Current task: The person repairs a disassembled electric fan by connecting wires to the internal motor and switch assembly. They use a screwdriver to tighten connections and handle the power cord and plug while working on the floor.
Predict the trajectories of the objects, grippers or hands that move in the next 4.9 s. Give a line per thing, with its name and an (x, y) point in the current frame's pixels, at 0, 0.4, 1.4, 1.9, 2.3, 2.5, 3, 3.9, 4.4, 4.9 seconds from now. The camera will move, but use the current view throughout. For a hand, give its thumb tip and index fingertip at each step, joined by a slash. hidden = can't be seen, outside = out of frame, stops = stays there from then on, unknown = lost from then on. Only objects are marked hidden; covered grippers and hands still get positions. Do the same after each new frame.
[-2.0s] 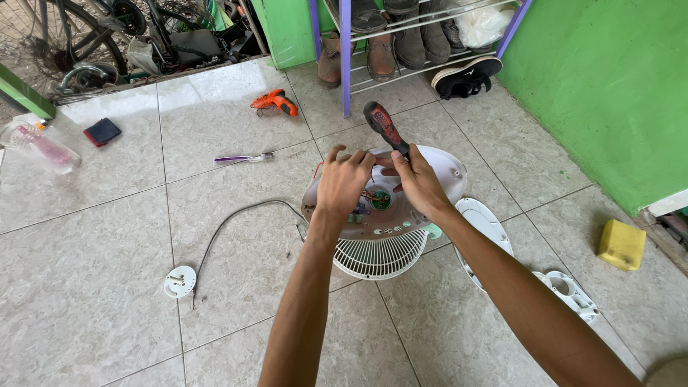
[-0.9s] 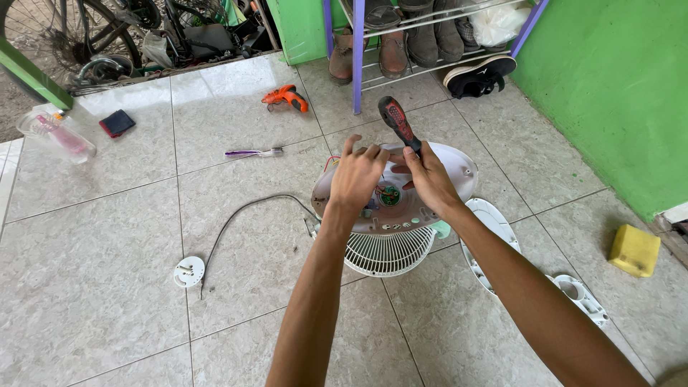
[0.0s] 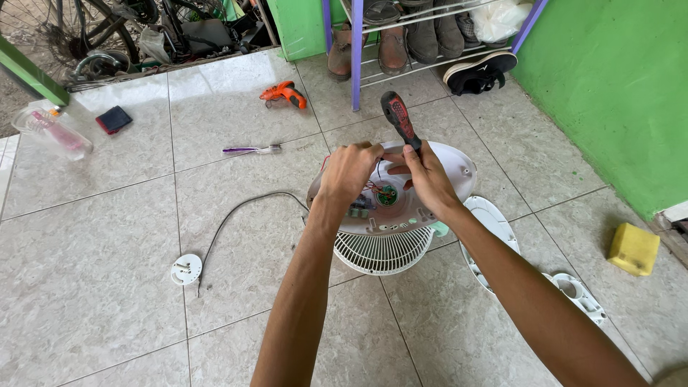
red and black screwdriver: (402, 121) (402, 121) (404, 122) (404, 121) (410, 115) (440, 111) (428, 93) (418, 107) stops
left hand: (367, 163)/(376, 154) (377, 162)/(377, 155) (367, 163)/(381, 155) (373, 169)/(383, 156) (379, 169)/(384, 157) (378, 164)/(383, 156) stops
right hand: (407, 145)/(401, 150) (408, 144)/(401, 151) (410, 144)/(403, 150) (411, 145)/(404, 150) (418, 139)/(408, 147) (426, 131)/(417, 147) (416, 118)/(405, 137) (398, 140)/(396, 137) stops

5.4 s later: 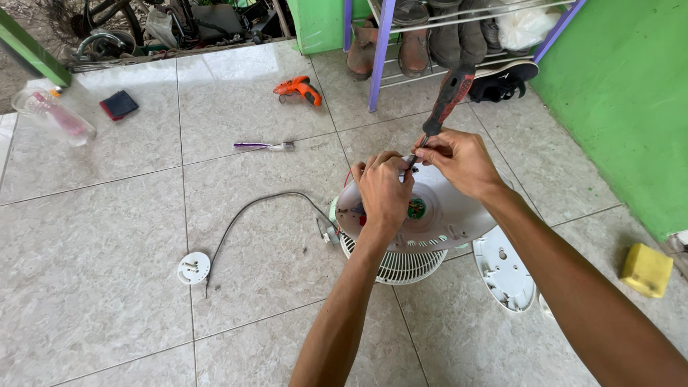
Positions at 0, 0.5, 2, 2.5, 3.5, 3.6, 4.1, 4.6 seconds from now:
red and black screwdriver: (442, 112) (434, 119) (440, 113) (435, 113) (462, 122) (463, 122) (450, 126) (438, 123)
left hand: (409, 174)/(406, 169) (417, 176)/(414, 167) (432, 170)/(427, 163) (434, 171)/(427, 166) (469, 137)/(449, 121) (465, 137)/(450, 121) (448, 144)/(442, 136) (438, 151)/(433, 142)
right hand: (421, 154)/(418, 147) (419, 159)/(426, 149) (435, 161)/(436, 151) (437, 157)/(433, 150) (486, 130)/(457, 81) (476, 139)/(448, 103) (457, 140)/(438, 102) (445, 145)/(431, 107)

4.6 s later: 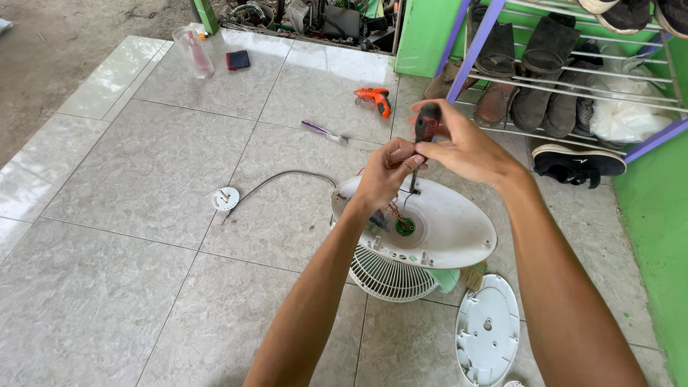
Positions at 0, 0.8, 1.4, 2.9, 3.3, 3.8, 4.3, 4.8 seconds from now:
red and black screwdriver: (425, 133) (418, 141) (417, 140) (401, 146) (400, 146) (398, 142) (376, 140) (387, 142)
left hand: (422, 160)/(423, 153) (419, 165)/(417, 150) (424, 166)/(417, 149) (414, 165)/(411, 154) (411, 168)/(404, 160) (389, 193)/(387, 154) (385, 190)/(384, 159) (382, 195)/(386, 156)
right hand: (412, 148)/(419, 115) (404, 150)/(426, 127) (402, 153)/(430, 125) (393, 155)/(400, 134) (394, 156)/(400, 126) (399, 157)/(410, 133) (395, 151)/(394, 140) (405, 159)/(414, 149)

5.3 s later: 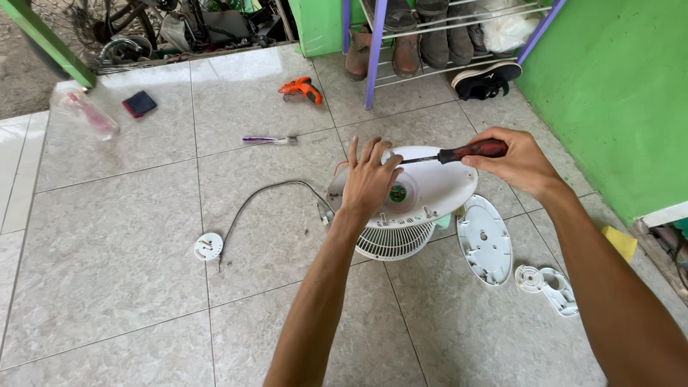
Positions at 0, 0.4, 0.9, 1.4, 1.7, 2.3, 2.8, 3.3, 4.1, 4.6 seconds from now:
red and black screwdriver: (462, 154) (500, 202) (526, 248) (496, 266) (492, 256) (492, 255) (492, 258) stops
left hand: (401, 172)/(399, 160) (474, 174)/(469, 171) (510, 226)/(529, 198) (477, 286)/(479, 252) (469, 290)/(468, 252) (460, 290)/(467, 256) (431, 279)/(431, 266) (359, 274)/(360, 267) (283, 277)/(280, 271) (204, 271)/(191, 261)
right hand: (465, 163)/(467, 150) (502, 222)/(498, 200) (518, 252)/(521, 248) (490, 269)/(502, 272) (489, 263)/(499, 265) (489, 265)/(502, 254) (475, 263)/(476, 252) (418, 261)/(417, 249) (334, 274)/(332, 264) (258, 270)/(256, 262)

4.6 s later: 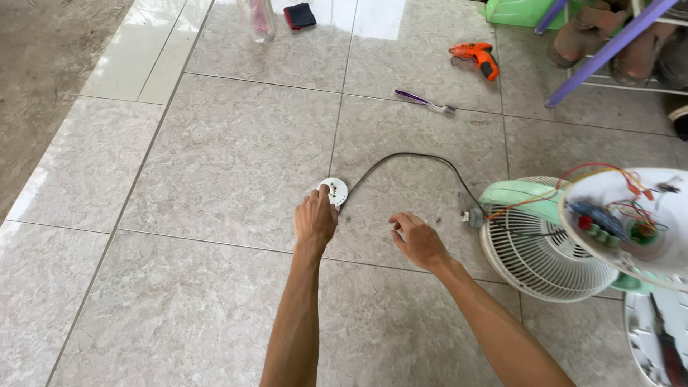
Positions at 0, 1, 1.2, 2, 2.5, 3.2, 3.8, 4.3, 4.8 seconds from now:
round white plastic disc with shaft: (333, 191) (333, 206) (335, 205) (426, 202) (486, 220) (601, 233) outside outside (685, 212)
bundle of coloured fan wires: (632, 204) (632, 204) (632, 204) (632, 204) (632, 204) (632, 204) (632, 204) (628, 174) (609, 169)
left hand: (334, 209)/(325, 194) (328, 213)/(318, 193) (325, 200)/(322, 199) (422, 199)/(422, 182) (484, 221)/(481, 207) (603, 229)/(604, 208) outside (640, 220)/(654, 208) (607, 210)/(621, 207)
right hand: (393, 233)/(393, 224) (338, 202)/(334, 197) (343, 202)/(340, 196) (433, 212)/(435, 207) (497, 244)/(490, 219) (656, 251)/(619, 237) outside outside outside

